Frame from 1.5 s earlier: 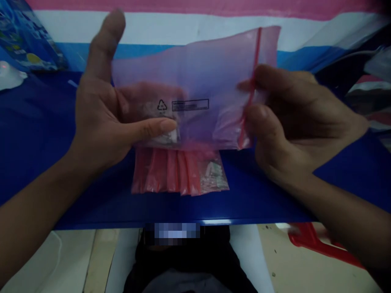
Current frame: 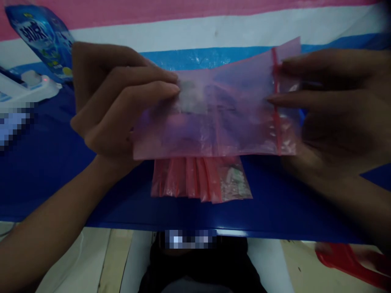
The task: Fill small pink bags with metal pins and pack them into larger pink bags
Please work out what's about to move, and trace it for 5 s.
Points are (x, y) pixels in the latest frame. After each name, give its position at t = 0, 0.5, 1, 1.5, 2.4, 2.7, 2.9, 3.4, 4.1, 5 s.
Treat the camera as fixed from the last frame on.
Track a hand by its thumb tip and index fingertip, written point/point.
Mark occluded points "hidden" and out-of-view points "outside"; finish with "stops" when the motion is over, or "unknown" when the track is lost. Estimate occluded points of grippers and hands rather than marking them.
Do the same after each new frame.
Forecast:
pink zip bag with small parts: (217, 106) (231, 98) (219, 96) (172, 74) (173, 95) stops
pink zip bag with small parts: (229, 178) (229, 178) (229, 178) (229, 178) (229, 178) (229, 178) (229, 178) (229, 178) (229, 178) (237, 156)
right hand: (260, 133)/(263, 98) (287, 100)/(265, 130) (233, 154)/(216, 134) (246, 141)/(244, 105) (238, 155)/(224, 161) (239, 157)/(223, 163) (241, 158)/(226, 166) (223, 175)/(207, 159) (219, 181)/(200, 158) (251, 172)/(244, 176)

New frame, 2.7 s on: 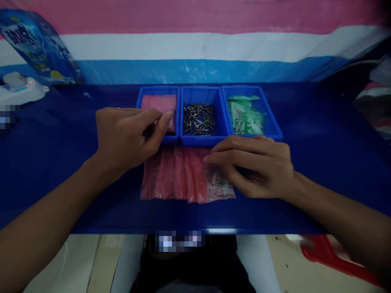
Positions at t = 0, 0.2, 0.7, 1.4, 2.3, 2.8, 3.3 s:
pink zip bag with small parts: (211, 177) (211, 177) (211, 177) (211, 177) (218, 160) (221, 143) (204, 94)
left hand: (168, 113)/(157, 130) (170, 118)/(162, 128) (175, 124)/(168, 121) (180, 135)/(186, 127) (181, 144)/(192, 136) (211, 208)/(218, 135) (169, 107)/(168, 103)
right hand: (222, 160)/(207, 166) (223, 162)/(209, 169) (209, 177)/(195, 163) (206, 183)/(188, 162) (232, 174)/(225, 177) (234, 184)/(195, 163) (248, 120)/(297, 69)

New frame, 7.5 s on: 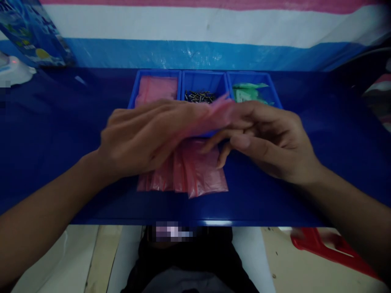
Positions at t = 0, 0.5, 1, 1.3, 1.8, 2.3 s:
pink zip bag with small parts: (202, 118) (151, 79) (163, 92) stops
left hand: (188, 140)/(211, 114) (146, 91)/(146, 59) (167, 97)/(167, 93) (170, 99)/(168, 96) (179, 125)/(181, 93) (186, 130)/(193, 116)
right hand: (228, 144)/(221, 121) (224, 141)/(215, 121) (220, 143)/(211, 139) (216, 147)/(208, 145) (225, 125)/(217, 113) (219, 133)/(216, 123)

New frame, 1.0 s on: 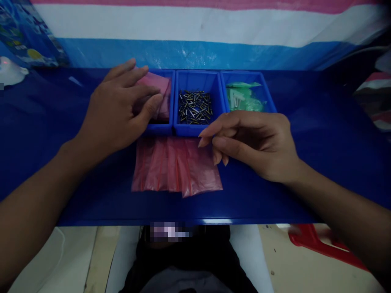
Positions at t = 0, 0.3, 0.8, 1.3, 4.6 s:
left hand: (160, 97)/(161, 92) (163, 99)/(163, 96) (173, 125)/(175, 92) (180, 129)/(187, 115) (180, 129)/(185, 119)
right hand: (212, 142)/(203, 138) (209, 146)/(200, 144) (218, 124)/(211, 113) (213, 132)/(210, 122) (226, 122)/(214, 113)

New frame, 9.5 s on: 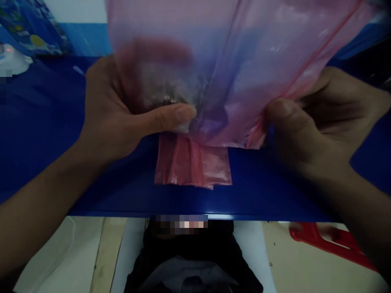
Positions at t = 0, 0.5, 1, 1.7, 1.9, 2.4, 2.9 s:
pink zip bag with small parts: (229, 65) (223, 75) (197, 75) (163, 64) (171, 69) (169, 64) (169, 64)
left hand: (180, 94)/(173, 28) (214, 128)/(186, 111) (207, 131)/(188, 99) (159, 81)/(138, 19) (166, 100)/(174, 58) (169, 105)/(187, 84) (162, 105)/(171, 89)
right hand: (269, 104)/(269, 114) (266, 104)/(266, 120) (253, 144)/(227, 136) (215, 173)/(193, 154) (204, 194)/(181, 166) (216, 161)/(203, 147) (214, 164)/(202, 152)

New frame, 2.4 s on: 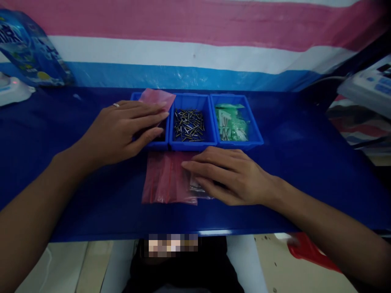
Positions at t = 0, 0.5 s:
left hand: (157, 132)/(172, 115) (150, 132)/(158, 120)

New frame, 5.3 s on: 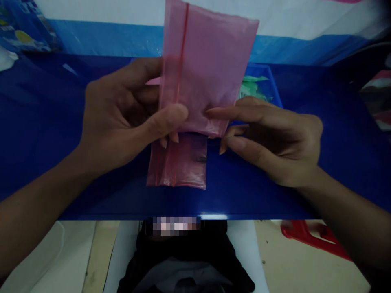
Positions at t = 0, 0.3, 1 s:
pink zip bag with small parts: (205, 72) (157, 73) (156, 83)
left hand: (189, 99)/(189, 75) (139, 78)/(150, 64) (169, 112)/(164, 80)
right hand: (226, 143)/(215, 106) (198, 184)/(175, 165) (198, 187)/(177, 169)

